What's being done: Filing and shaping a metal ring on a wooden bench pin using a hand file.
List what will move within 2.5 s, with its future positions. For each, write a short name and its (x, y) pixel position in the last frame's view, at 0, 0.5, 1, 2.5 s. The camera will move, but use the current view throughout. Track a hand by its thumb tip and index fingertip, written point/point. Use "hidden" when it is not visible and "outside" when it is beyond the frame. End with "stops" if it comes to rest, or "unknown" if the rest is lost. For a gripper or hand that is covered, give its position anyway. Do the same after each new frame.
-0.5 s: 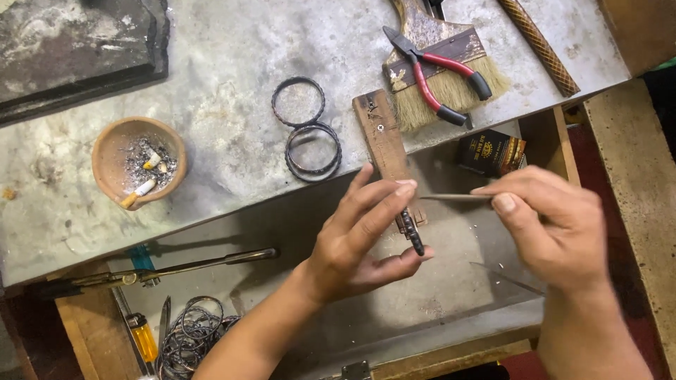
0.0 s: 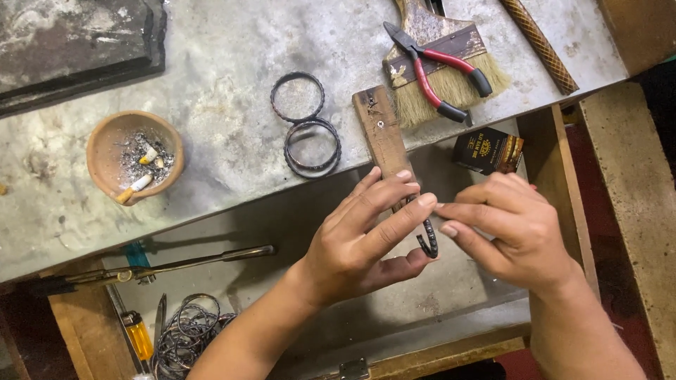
dark metal ring: (429, 234) (416, 233) (417, 237) (433, 275)
flat metal hand file: (439, 207) (443, 209) (460, 194) (535, 220)
left hand: (431, 250)/(427, 203) (424, 242)/(417, 202) (421, 244)/(421, 204) (438, 293)/(432, 251)
right hand: (441, 225)/(437, 210) (452, 209)/(453, 197) (480, 191)/(481, 182) (467, 259)/(454, 254)

